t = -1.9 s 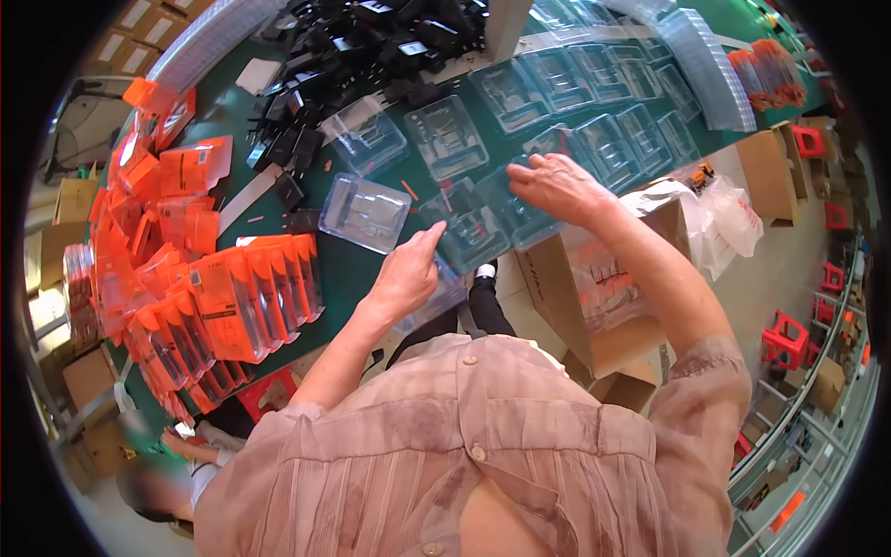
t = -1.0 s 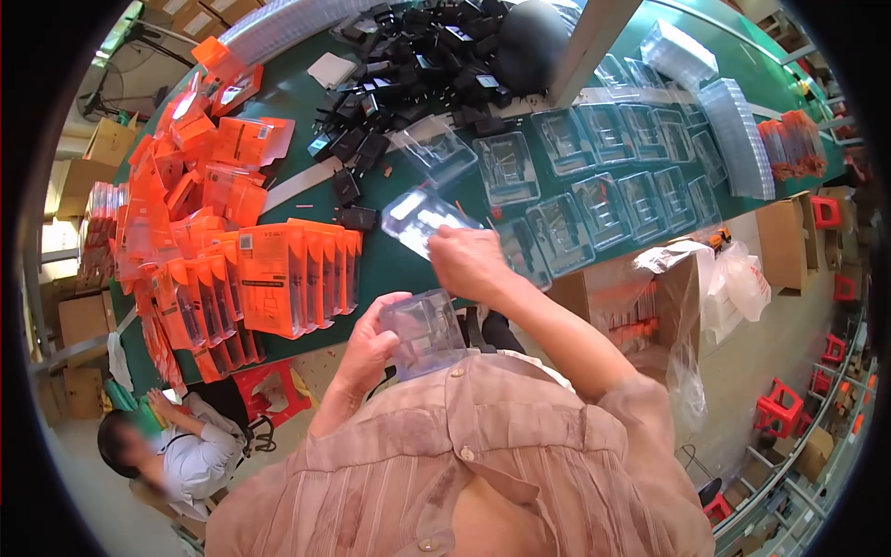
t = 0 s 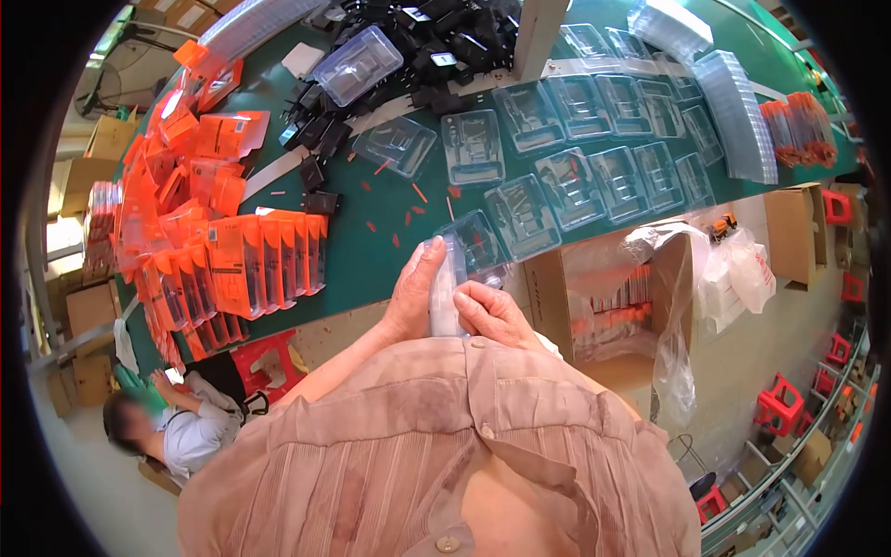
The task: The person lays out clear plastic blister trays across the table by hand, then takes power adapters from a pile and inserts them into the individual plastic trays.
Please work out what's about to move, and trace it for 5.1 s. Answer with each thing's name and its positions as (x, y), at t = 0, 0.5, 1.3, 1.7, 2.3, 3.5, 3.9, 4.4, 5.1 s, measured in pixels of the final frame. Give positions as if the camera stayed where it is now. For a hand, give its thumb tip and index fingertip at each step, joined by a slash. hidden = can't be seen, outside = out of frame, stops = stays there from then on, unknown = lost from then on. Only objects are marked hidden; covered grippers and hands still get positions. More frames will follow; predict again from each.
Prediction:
thin stack of clear blister trays: (445, 285) (402, 313) (383, 324) (377, 328) (350, 332) (378, 312) (377, 306) (379, 286) (380, 280)
left hand: (434, 238)/(452, 242) (384, 273)/(404, 279) (360, 287)/(377, 294) (363, 306)/(371, 294) (326, 308)/(337, 298) (348, 282)/(366, 280) (340, 274)/(361, 272) (328, 257)/(355, 251) (334, 257)/(361, 249)
right hand: (455, 297)/(457, 316) (403, 322)/(401, 334) (379, 331)/(378, 341) (373, 329)/(371, 334) (383, 240)/(389, 225) (369, 320)/(368, 323) (363, 323)/(362, 318) (349, 319)/(343, 316) (346, 311)/(349, 315)

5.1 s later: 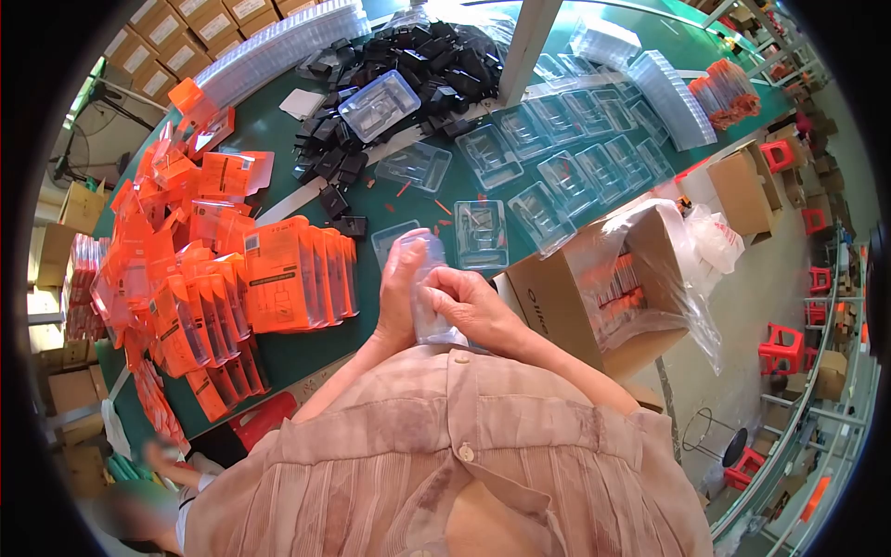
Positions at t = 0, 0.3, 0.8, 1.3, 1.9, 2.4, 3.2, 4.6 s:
thin stack of clear blister trays: (427, 285) (440, 250) (436, 207) (312, 64) (280, 88) stops
clear blister tray: hidden hidden (552, 138) (522, 173) (456, 156) (426, 171) stops
clear blister tray: (414, 164) (414, 164) (414, 164) (414, 164) (401, 180) (395, 194) (401, 174) (401, 174)
black power adapter: hidden hidden hidden hidden hidden (458, 122) (459, 111) (487, 140)
left hand: (410, 240)/(426, 238) (467, 187)/(454, 180) (487, 110)/(473, 117) (354, 40)/(322, 33) (377, 205)/(423, 187) (400, 181)/(422, 162) (438, 107)/(438, 102) (478, 176)/(485, 148)
right hand: (427, 293)/(426, 301) (473, 223)/(470, 232) (569, 132)/(573, 146) (549, 161)/(544, 178) (476, 134)/(464, 152) (444, 155)/(445, 144) (462, 123)/(463, 111) (500, 167)/(497, 148)

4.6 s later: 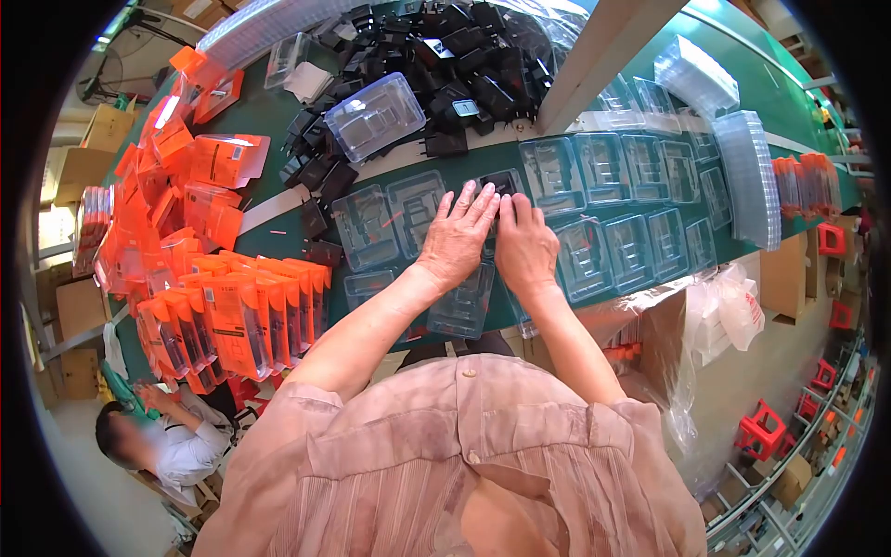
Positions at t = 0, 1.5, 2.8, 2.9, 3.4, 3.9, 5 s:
black power adapter: (445, 143) (554, 156) stops
black power adapter: hidden hidden hidden hidden hidden (552, 192) (609, 166)
left hand: (476, 229)/(494, 196) (522, 182)/(545, 153) (530, 190)/(558, 160) (530, 191)/(555, 160) (464, 127)/(472, 104) (546, 183)/(567, 158) (601, 153)/(598, 145)
right hand: (504, 227)/(508, 201) (545, 161)/(574, 158) (559, 194)/(566, 164) (557, 193)/(564, 163) (543, 194)/(545, 175) (584, 194)/(553, 192) (606, 169)/(625, 166)

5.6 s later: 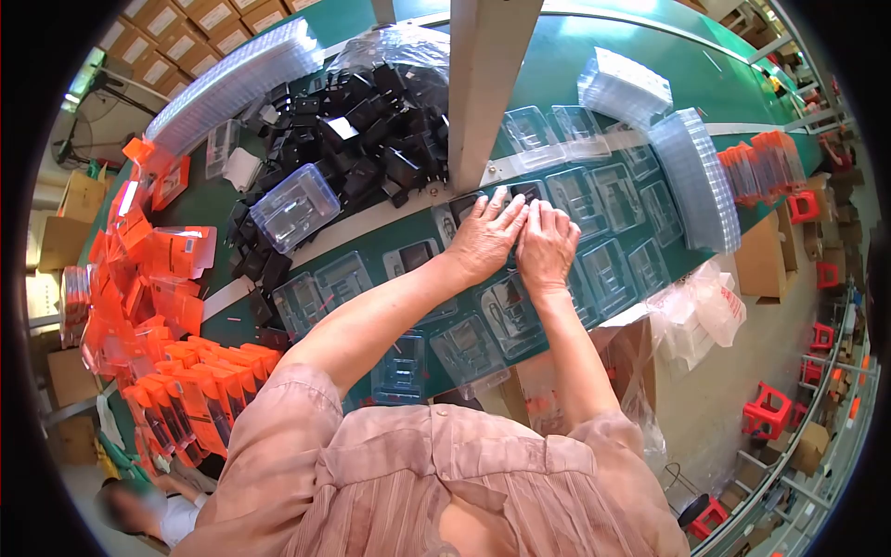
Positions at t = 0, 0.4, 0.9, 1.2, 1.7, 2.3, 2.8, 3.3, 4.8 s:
black power adapter: hidden hidden (401, 162) (443, 239) (546, 328) (514, 350) (510, 296) stops
black power adapter: hidden hidden hidden (428, 244) (454, 326) (464, 342) (467, 338) (474, 316) (567, 285)
left hand: (502, 236)/(523, 207) (416, 211)/(441, 171) (406, 180)/(400, 134) (444, 233)/(447, 207) (473, 302)/(483, 294) (493, 333)/(493, 327) (489, 309)/(492, 301) (485, 280)/(499, 287) (540, 310)/(560, 291)
right hand: (526, 222)/(533, 200) (515, 230)/(516, 208) (454, 247)/(452, 225) (439, 266)/(464, 222) (566, 327)/(539, 322) (497, 356)/(521, 333) (502, 301)/(528, 287) (504, 331)/(522, 307) (570, 311)/(586, 287)

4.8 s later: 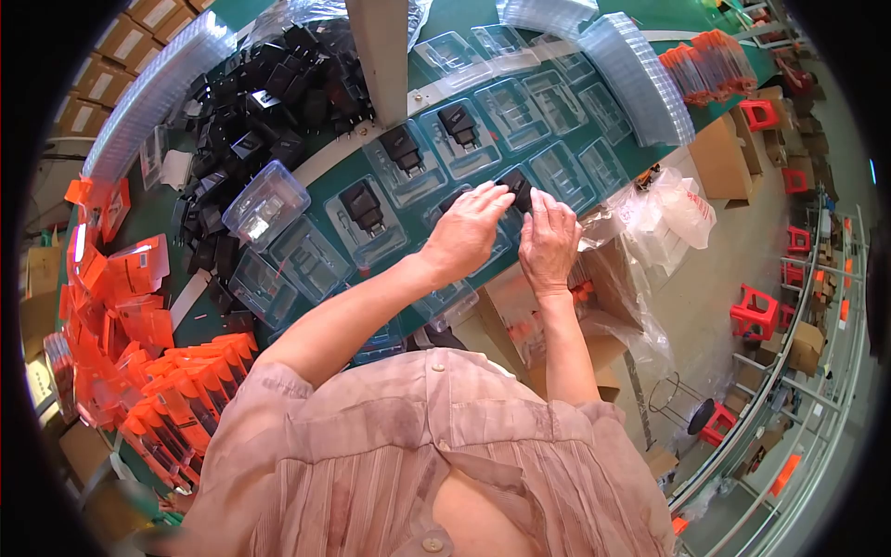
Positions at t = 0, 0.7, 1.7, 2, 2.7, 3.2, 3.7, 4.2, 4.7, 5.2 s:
black power adapter: hidden hidden (325, 144) (395, 168) (492, 138) (508, 96) (507, 95) (512, 106) stops
left hand: (492, 219)/(509, 196) (328, 103)/(304, 103) (322, 120)/(333, 118) (381, 153)/(413, 133) (480, 123)/(475, 113) (478, 120)/(481, 112) (496, 130)/(506, 103) (356, 126)/(330, 116) (343, 129)/(322, 121) (435, 179)/(474, 191)
right hand: (526, 218)/(536, 190) (506, 216)/(508, 193) (411, 157)/(406, 150) (410, 178)/(411, 160) (487, 150)/(504, 115) (502, 102)/(522, 82) (510, 125)/(513, 105) (371, 165)/(361, 157) (390, 165)/(387, 162) (503, 182)/(465, 156)

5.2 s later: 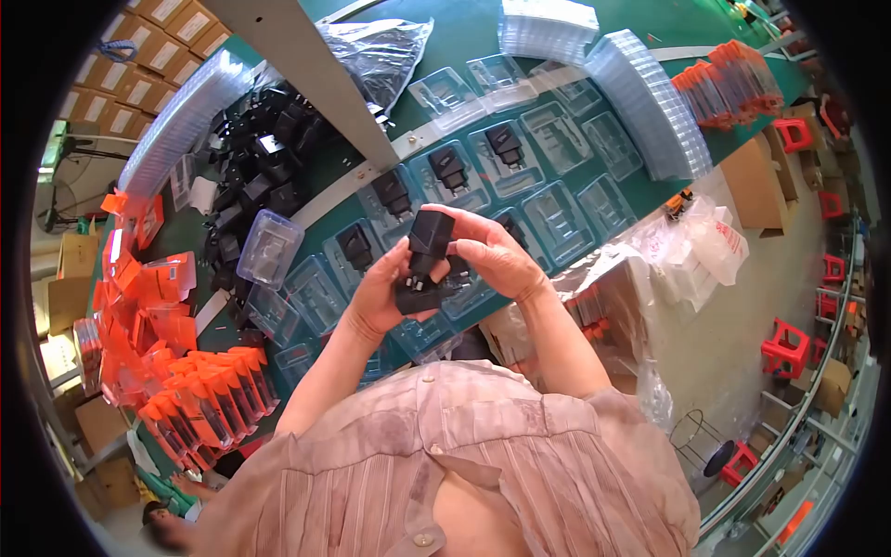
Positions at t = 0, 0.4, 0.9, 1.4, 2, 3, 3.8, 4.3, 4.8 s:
black power adapter: (430, 237) (551, 220) (552, 201) stops
black power adapter: (422, 295) (493, 292) (495, 256) (524, 228) (578, 248) (607, 198) stops
black power adapter: hidden hidden hidden hidden hidden hidden hidden (256, 177) (406, 248)
black power adapter: hidden hidden hidden hidden hidden hidden hidden (310, 142) (446, 243)
left hand: (400, 235)/(440, 245) (485, 255)/(512, 260) (474, 247)/(504, 231) (507, 195)/(532, 221) (578, 224)/(579, 209) (594, 238)/(607, 211) (297, 158)/(272, 129) (250, 157)/(240, 145) (417, 208)/(420, 187)
right hand: (454, 242)/(427, 213) (561, 218)/(554, 205) (544, 210)/(567, 182) (585, 221)/(591, 203) (584, 254)/(579, 241) (601, 236)/(615, 210) (315, 182)/(319, 168) (296, 155)/(302, 153) (462, 259)/(437, 209)

